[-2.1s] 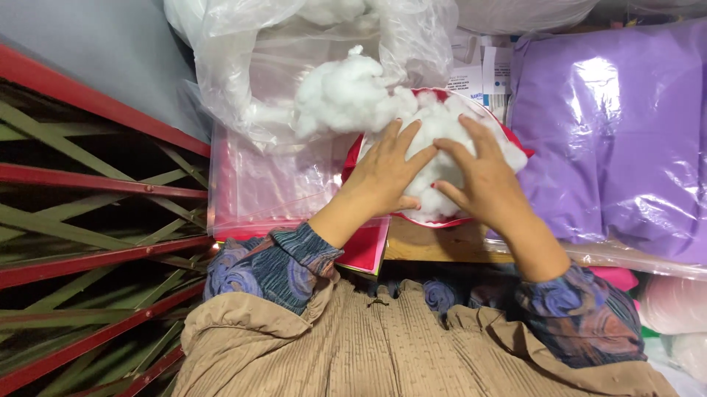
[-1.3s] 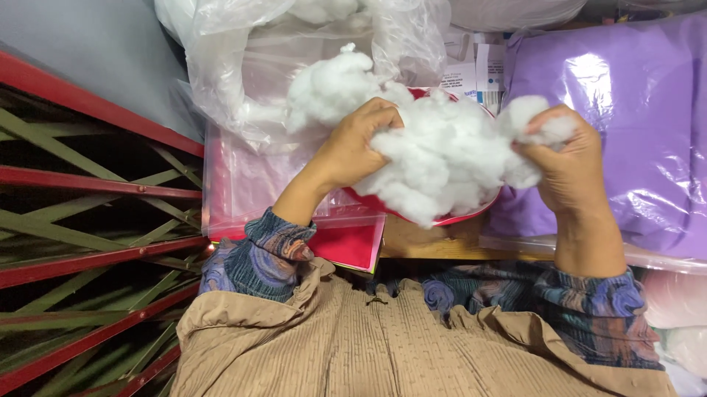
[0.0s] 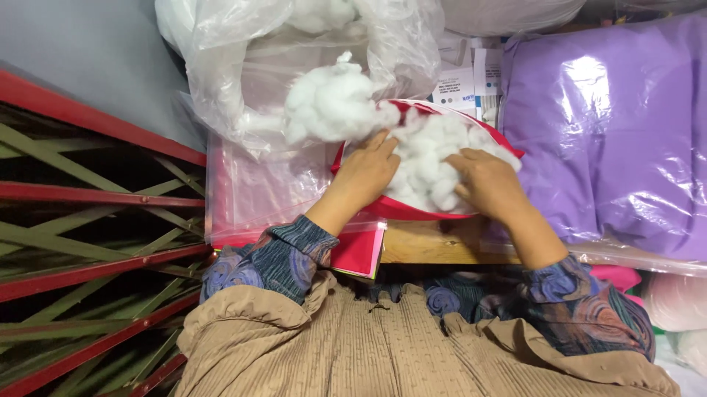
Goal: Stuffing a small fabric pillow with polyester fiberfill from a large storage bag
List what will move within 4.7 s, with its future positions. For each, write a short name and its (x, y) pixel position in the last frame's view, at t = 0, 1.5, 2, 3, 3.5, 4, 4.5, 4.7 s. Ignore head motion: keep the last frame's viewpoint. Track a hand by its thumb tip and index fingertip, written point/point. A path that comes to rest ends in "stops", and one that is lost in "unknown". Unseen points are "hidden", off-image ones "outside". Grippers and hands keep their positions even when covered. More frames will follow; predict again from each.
red fabric pillow cover: (426, 161) (427, 160) (419, 158) (424, 156) (431, 158) (439, 152) (428, 155) (428, 156)
left hand: (383, 168)/(391, 161) (367, 164)/(376, 153) (351, 151)/(362, 141) (353, 146)/(361, 147) (364, 152)/(365, 149) (462, 173)/(465, 128) (432, 189)/(432, 144) (431, 189)/(438, 141)
right hand: (460, 189)/(449, 163) (419, 186)/(412, 131) (375, 195)/(359, 176) (376, 174)/(387, 99) (386, 181)/(373, 136) (492, 147)/(504, 117) (441, 180)/(443, 146) (462, 161)/(461, 149)

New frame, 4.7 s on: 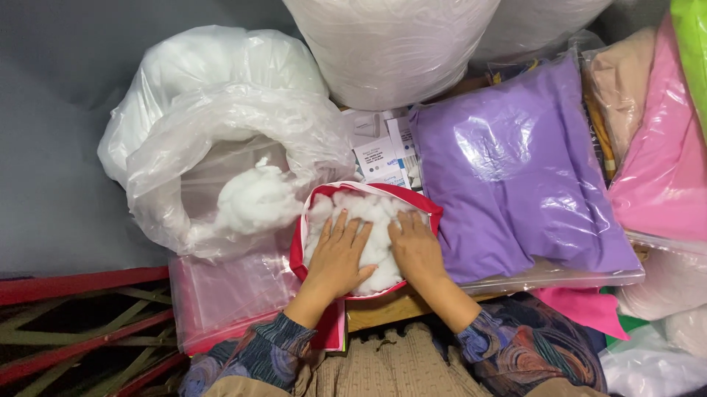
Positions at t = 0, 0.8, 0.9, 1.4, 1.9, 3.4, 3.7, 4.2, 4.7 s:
red fabric pillow cover: (365, 237) (359, 245) (361, 245) (365, 245) (361, 250) (362, 252) (363, 247) (349, 258) (362, 247)
left hand: (374, 268)/(368, 223) (362, 253)/(344, 214) (365, 257)/(346, 221) (348, 268)/(344, 231) (342, 303)/(348, 233) (359, 309)/(340, 242) (343, 278)/(330, 238) (353, 291)/(349, 233) (358, 283)/(358, 231)
right hand: (396, 232)/(393, 222) (371, 286)/(352, 234) (380, 278)/(362, 233) (383, 266)/(375, 216) (392, 300)/(368, 249) (352, 270)/(349, 233) (370, 257)/(356, 226) (382, 258)/(369, 221) (406, 269)/(368, 226)

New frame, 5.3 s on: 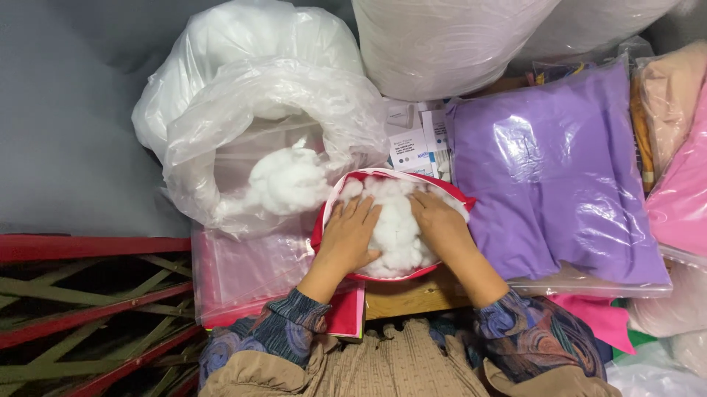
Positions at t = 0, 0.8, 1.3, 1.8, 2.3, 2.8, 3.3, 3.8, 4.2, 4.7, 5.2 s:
white fiberfill clump: (287, 181) (287, 181) (287, 181) (287, 181) (287, 181) (287, 181) (287, 181) (291, 174) (290, 168) (373, 189) (412, 213)
left hand: (377, 254)/(378, 206) (335, 253)/(346, 217) (343, 266)/(353, 220) (363, 257)/(370, 198) (364, 255)/(344, 203) (397, 267)/(386, 201) (387, 262)/(372, 208) (282, 193)/(265, 166) (256, 196)/(255, 185) (299, 208)/(290, 165) (349, 223)/(347, 217)
right hand: (425, 229)/(410, 202) (364, 280)/(351, 257) (348, 259)/(348, 252) (368, 224)/(369, 194) (382, 216)/(384, 192) (424, 207)/(424, 182) (385, 217)/(387, 198) (336, 223)/(333, 191) (284, 196)/(268, 175) (349, 190)/(346, 162) (443, 193)/(437, 182)

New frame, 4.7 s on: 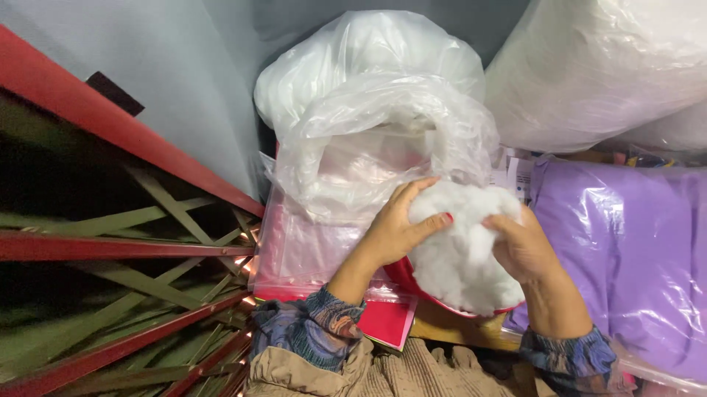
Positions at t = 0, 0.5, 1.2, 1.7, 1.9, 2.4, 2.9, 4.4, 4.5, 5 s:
white fiberfill clump: (464, 221) (492, 255) (486, 250) (475, 259) (484, 254) (440, 231) (420, 216) (468, 242) (471, 243) (478, 248)
left hand: (451, 221)/(438, 178) (470, 249)/(465, 241) (491, 252)/(472, 219) (463, 268)/(464, 244) (456, 262)/(464, 240) (408, 213)/(401, 196) (406, 212)/(398, 196) (432, 242)/(439, 219) (433, 239)/(437, 214) (438, 232)/(439, 226)
right hand: (479, 219)/(478, 191) (546, 248)/(539, 236) (506, 277)/(522, 245) (513, 269)/(511, 255) (578, 250)/(568, 233) (531, 245)/(544, 239) (455, 244)/(461, 232) (545, 247)/(547, 235) (558, 245)/(557, 237) (562, 244)/(567, 245)

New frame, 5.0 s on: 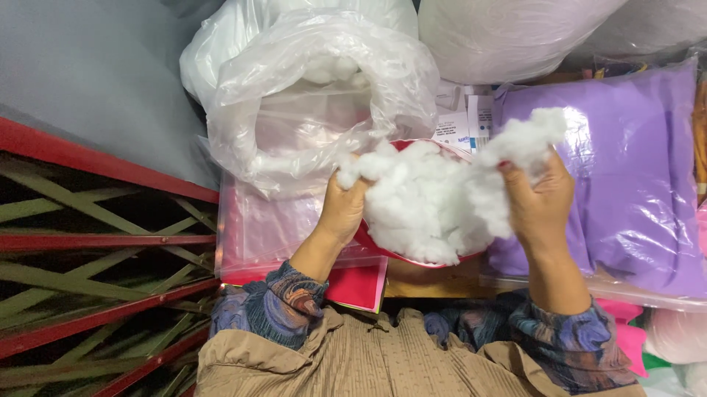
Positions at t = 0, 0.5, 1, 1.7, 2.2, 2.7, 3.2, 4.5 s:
white fiberfill clump: (431, 187) (416, 192) (421, 205) (425, 202) (433, 192) (436, 195) stops
left hand: (375, 176)/(376, 169) (403, 199)/(407, 182) (428, 248)/(411, 147) (401, 215)/(405, 196) (400, 196)/(401, 178) (410, 212)/(410, 190) (401, 215)/(415, 198) (405, 232)/(415, 200)
right hand: (501, 161)/(508, 162) (399, 234)/(419, 197) (448, 226)/(439, 202) (464, 216)/(450, 196) (484, 191)/(479, 189) (469, 213)/(457, 184) (466, 217)/(458, 204) (464, 220)/(434, 197)

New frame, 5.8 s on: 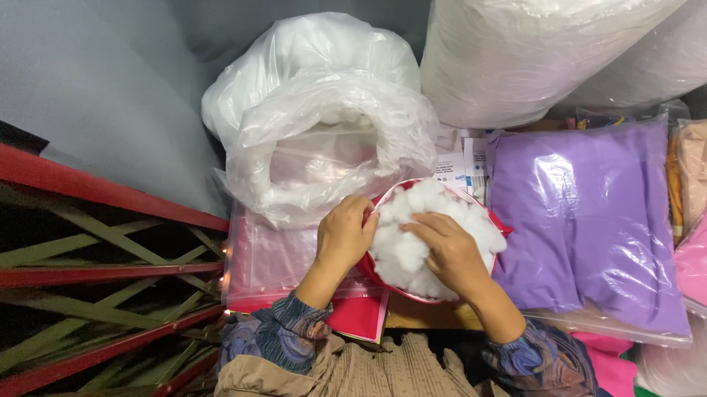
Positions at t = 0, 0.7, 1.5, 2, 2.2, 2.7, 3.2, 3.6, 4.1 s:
white fiberfill clump: (422, 237) (425, 238) (450, 229) (437, 232) (435, 231) (438, 227) (428, 229) (432, 233) (460, 229)
left hand: (374, 220)/(370, 215) (408, 256)/(400, 229) (416, 238)/(428, 207) (415, 237)/(404, 209) (415, 247)/(406, 218) (420, 240)/(421, 212) (410, 254)/(402, 219) (411, 251)/(405, 217) (419, 241)/(421, 209)
right hand: (430, 250)/(405, 226) (444, 253)/(416, 223) (475, 228)/(465, 204) (476, 257)/(458, 213) (437, 253)/(445, 196) (459, 238)/(448, 219) (427, 279)/(420, 228) (456, 250)/(444, 238) (512, 243)/(507, 221)

